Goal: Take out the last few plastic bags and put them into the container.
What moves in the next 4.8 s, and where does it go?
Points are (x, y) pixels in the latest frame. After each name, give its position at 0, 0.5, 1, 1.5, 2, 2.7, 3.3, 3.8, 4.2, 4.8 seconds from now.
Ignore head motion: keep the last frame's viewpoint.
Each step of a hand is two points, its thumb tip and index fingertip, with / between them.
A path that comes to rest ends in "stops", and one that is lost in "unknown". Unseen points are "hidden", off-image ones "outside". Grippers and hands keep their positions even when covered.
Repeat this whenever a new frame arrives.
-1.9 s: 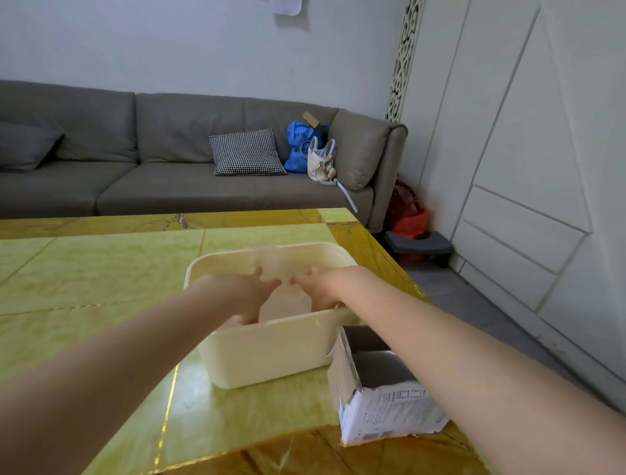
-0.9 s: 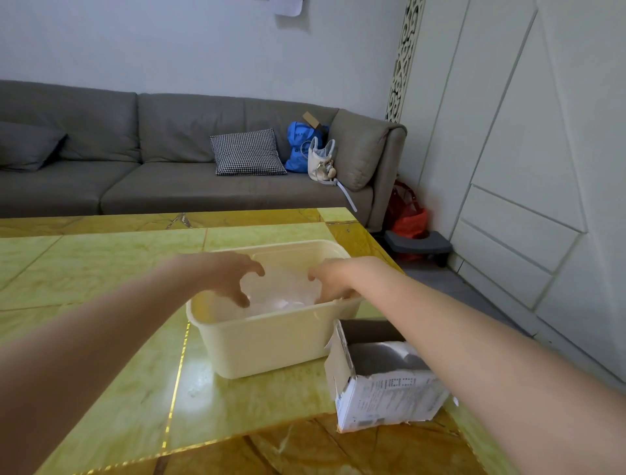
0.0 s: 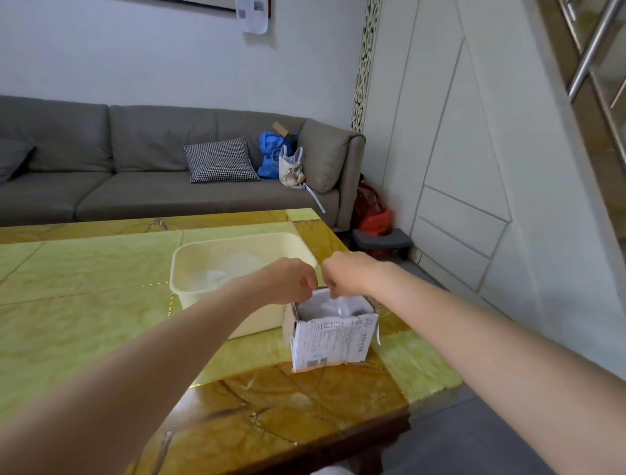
translucent plastic bag: (328, 303) (343, 286) (324, 214) (293, 219) (271, 220) (232, 230) (232, 257) (229, 264) stops
left hand: (308, 287)/(316, 284) (323, 282)/(310, 261) (316, 228)/(313, 228) (290, 222)/(282, 224) (261, 211)/(246, 204) (225, 218)/(223, 189) (234, 288)/(243, 271) (214, 304)/(232, 268) (218, 290)/(233, 272) (290, 293)/(305, 292)
right hand: (333, 291)/(335, 289) (327, 255)/(329, 261) (336, 205)/(330, 197) (316, 212)/(314, 212) (315, 212)/(306, 212) (281, 247)/(262, 239) (241, 277)/(238, 256) (262, 288)/(253, 266) (272, 283)/(261, 263) (326, 292)/(325, 292)

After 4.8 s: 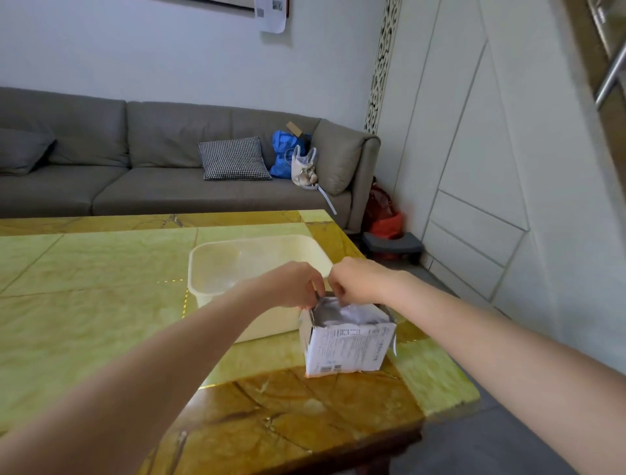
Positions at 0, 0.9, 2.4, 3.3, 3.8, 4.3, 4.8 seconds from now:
translucent plastic bag: (335, 309) (330, 239) (266, 259) (261, 262) (259, 269) stops
left hand: (308, 297)/(323, 296) (300, 222)/(300, 225) (235, 297)/(247, 275) (234, 299)/(244, 288) (282, 266)/(290, 264) (330, 303)/(329, 290) (317, 281)/(319, 287)
right hand: (344, 297)/(343, 298) (353, 182)/(345, 199) (287, 236)/(275, 226) (292, 273)/(288, 268) (320, 262)/(330, 261) (350, 278)/(350, 284) (341, 285)/(344, 284)

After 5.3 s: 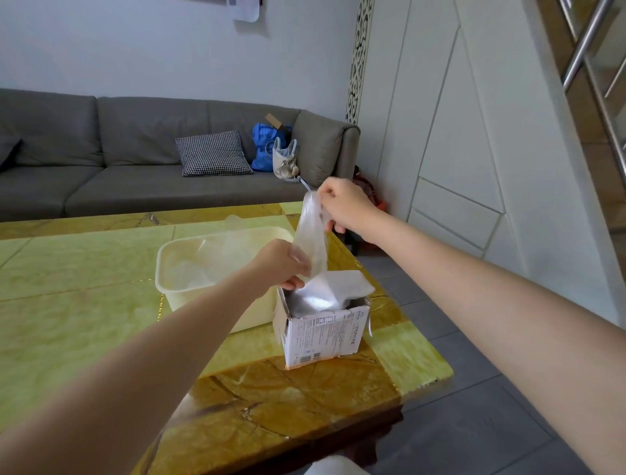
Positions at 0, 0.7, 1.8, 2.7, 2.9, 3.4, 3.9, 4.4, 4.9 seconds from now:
translucent plastic bag: (311, 240) (270, 198) (218, 252) (219, 255) (219, 258) (226, 263) (225, 261) (219, 262) (232, 265)
left hand: (308, 268)/(311, 265) (235, 182)/(244, 191) (196, 261)/(205, 257) (194, 277)/(221, 245) (222, 245)/(240, 239) (212, 288)/(230, 281) (204, 286)/(223, 267) (219, 285)/(225, 286) (214, 264)/(230, 270)
right hand: (330, 192)/(319, 202) (312, 168)/(308, 177) (263, 244)/(259, 239) (268, 265)/(258, 239) (269, 268)/(265, 241) (245, 257)/(234, 255) (273, 273)/(258, 260) (229, 282)/(233, 266) (226, 289)/(223, 269)

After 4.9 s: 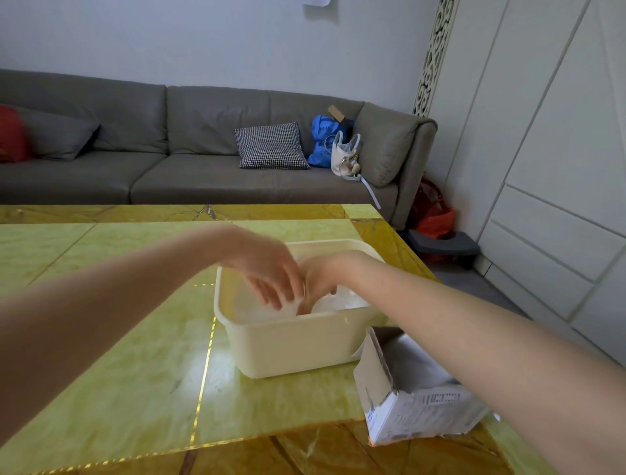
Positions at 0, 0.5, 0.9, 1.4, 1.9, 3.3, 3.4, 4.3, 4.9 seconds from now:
translucent plastic bag: hidden hidden hidden (446, 382) (466, 362) (459, 292) (450, 286) (354, 200) (316, 272)
left hand: (285, 287)/(303, 296) (265, 324)/(282, 282) (284, 295)/(294, 256) (399, 344)/(407, 326) (421, 343)/(411, 315) (428, 188)/(409, 227) (389, 186)/(396, 209) (301, 209)/(299, 213) (301, 300)/(308, 250)
right hand: (294, 316)/(288, 286) (354, 303)/(333, 289) (363, 276)/(350, 265) (447, 365)/(429, 327) (419, 315)/(434, 322) (406, 217)/(394, 193) (395, 214)/(388, 189) (428, 164)/(398, 121) (367, 257)/(360, 238)

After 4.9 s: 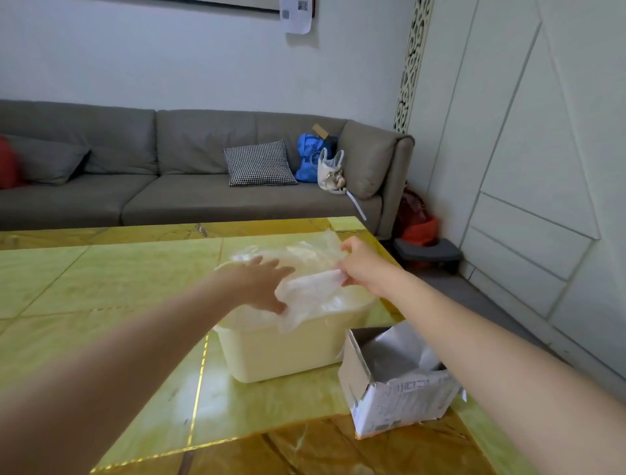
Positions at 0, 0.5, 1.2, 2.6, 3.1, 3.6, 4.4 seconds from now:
translucent plastic bag: (298, 281) (307, 294) (292, 302) (272, 295) hidden hidden hidden
translucent plastic bag: hidden hidden hidden (413, 341) (411, 298) (321, 236) (305, 284)
left hand: (287, 307)/(292, 262) (290, 318)/(290, 283) (269, 328)/(279, 284) (367, 296)/(367, 301) (356, 239)/(357, 246) (290, 230)/(289, 229) (303, 304)/(285, 278)
right hand: (345, 266)/(339, 249) (330, 272)/(319, 259) (310, 321)/(306, 282) (388, 328)/(389, 304) (377, 276)/(352, 215) (360, 177)/(367, 189) (331, 290)/(334, 286)

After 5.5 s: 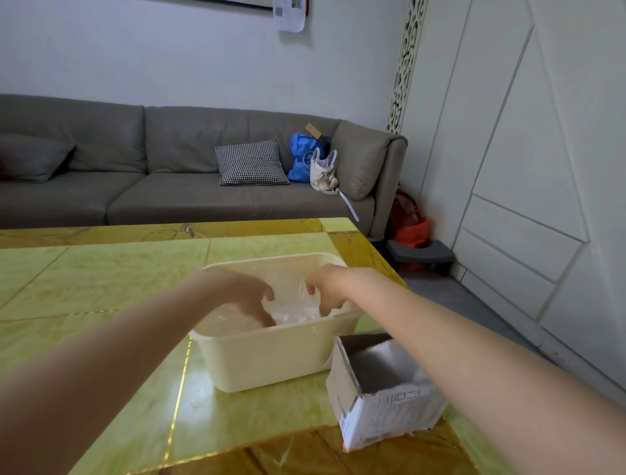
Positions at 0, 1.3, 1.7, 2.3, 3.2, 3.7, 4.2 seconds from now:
translucent plastic bag: (291, 307) (258, 307) hidden hidden hidden hidden hidden
translucent plastic bag: hidden (388, 340) (392, 314) (365, 268) (295, 295) (285, 309) (280, 306)
left hand: (273, 323)/(272, 292) (362, 311)/(360, 318) (349, 256)/(350, 260) (379, 269)/(372, 257) (268, 320)/(276, 294) (250, 326)/(272, 303) (259, 306)/(253, 285)
right hand: (322, 310)/(317, 292) (390, 298)/(414, 318) (378, 281)/(364, 260) (369, 194)/(363, 201) (326, 268)/(331, 256) (305, 312)/(281, 291) (312, 302)/(314, 284)

